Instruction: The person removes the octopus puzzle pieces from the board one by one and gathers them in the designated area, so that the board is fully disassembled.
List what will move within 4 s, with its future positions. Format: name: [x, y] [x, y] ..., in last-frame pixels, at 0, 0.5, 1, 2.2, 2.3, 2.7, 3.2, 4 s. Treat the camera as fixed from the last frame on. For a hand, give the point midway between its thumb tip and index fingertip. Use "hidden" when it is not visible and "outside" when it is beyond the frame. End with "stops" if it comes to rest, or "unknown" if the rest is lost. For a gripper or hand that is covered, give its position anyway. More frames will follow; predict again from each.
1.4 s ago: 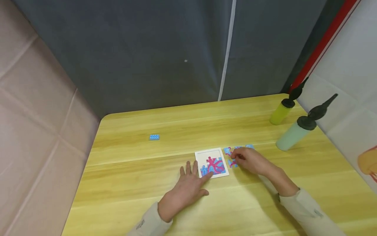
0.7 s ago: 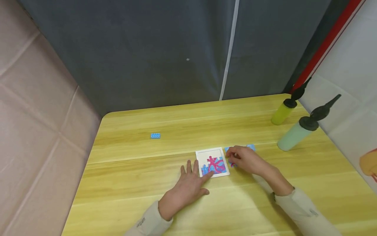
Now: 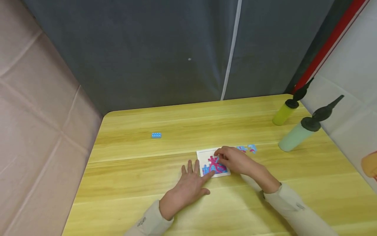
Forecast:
pink octopus body puzzle piece: [213, 161] [213, 161] [214, 160] [218, 159] [219, 159] [222, 159] [224, 159] [230, 159]
right hand: [218, 160] [216, 161] [217, 161] [221, 159] [222, 159] [225, 158] [228, 158] [233, 158]

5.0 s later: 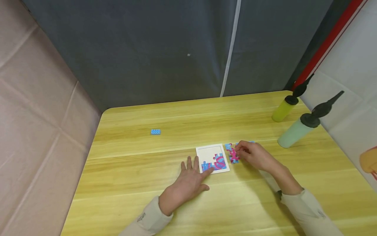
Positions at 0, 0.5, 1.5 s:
pink octopus body puzzle piece: [234, 155] [237, 155] [243, 156]
right hand: [238, 154] [242, 153] [248, 153]

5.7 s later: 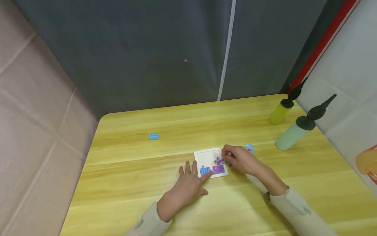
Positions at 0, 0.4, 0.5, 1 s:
blue puzzle piece with curved pink stripes: [220, 161] [224, 160] [225, 159] [229, 159]
right hand: [223, 159] [227, 158] [228, 158] [233, 158]

